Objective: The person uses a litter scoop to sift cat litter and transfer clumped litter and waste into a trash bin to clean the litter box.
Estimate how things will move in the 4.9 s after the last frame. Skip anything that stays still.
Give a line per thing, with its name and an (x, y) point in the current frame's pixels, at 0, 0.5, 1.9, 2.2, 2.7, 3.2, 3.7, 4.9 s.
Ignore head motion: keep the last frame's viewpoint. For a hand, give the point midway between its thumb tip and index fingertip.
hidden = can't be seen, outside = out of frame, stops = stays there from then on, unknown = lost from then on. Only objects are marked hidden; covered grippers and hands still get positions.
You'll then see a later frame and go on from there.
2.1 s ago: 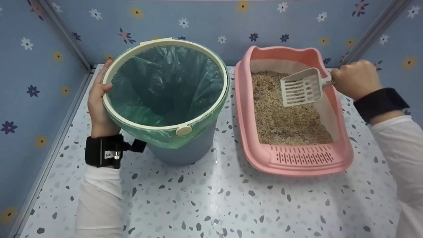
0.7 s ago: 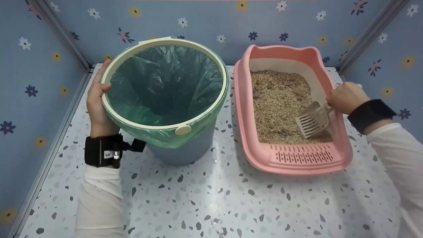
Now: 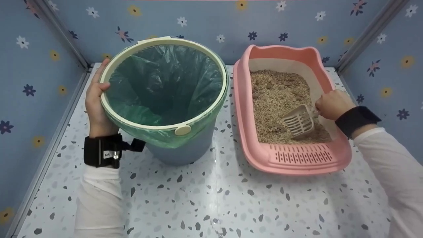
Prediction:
beige slotted litter scoop: (301, 121) (282, 119) (269, 113) (275, 95) (289, 78) (302, 68) (300, 74) (294, 80)
right hand: (317, 107) (300, 109) (285, 110) (292, 102) (302, 91) (311, 84) (320, 84) (314, 90)

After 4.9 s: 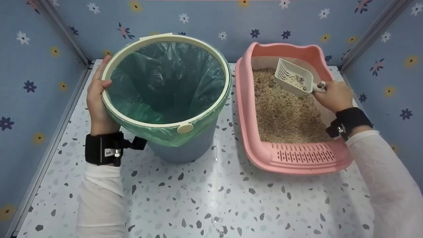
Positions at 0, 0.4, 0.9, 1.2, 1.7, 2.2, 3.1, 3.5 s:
beige slotted litter scoop: (297, 79) (299, 81) (298, 85) (299, 84) (301, 81) (302, 79) (302, 78) (305, 75)
right hand: (317, 89) (314, 94) (313, 99) (318, 93) (326, 84) (329, 79) (320, 88) (326, 85)

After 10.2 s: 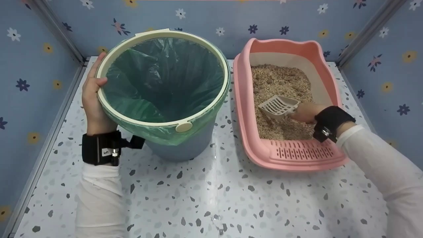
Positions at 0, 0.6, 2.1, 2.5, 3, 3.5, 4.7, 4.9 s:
beige slotted litter scoop: (278, 105) (271, 104) (261, 83) (260, 78) (260, 76) (263, 73) (290, 52) (295, 49)

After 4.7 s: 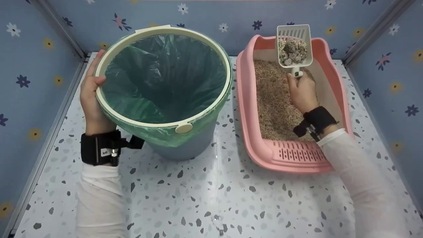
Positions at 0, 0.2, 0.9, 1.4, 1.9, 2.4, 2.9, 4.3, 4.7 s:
beige slotted litter scoop: (295, 50) (301, 47) (296, 57) (297, 63) (290, 71) (290, 72) (297, 76) (295, 77) hidden
right hand: (284, 74) (289, 72) (296, 80) (294, 85) (287, 90) (293, 92) (296, 95) (296, 98) unknown

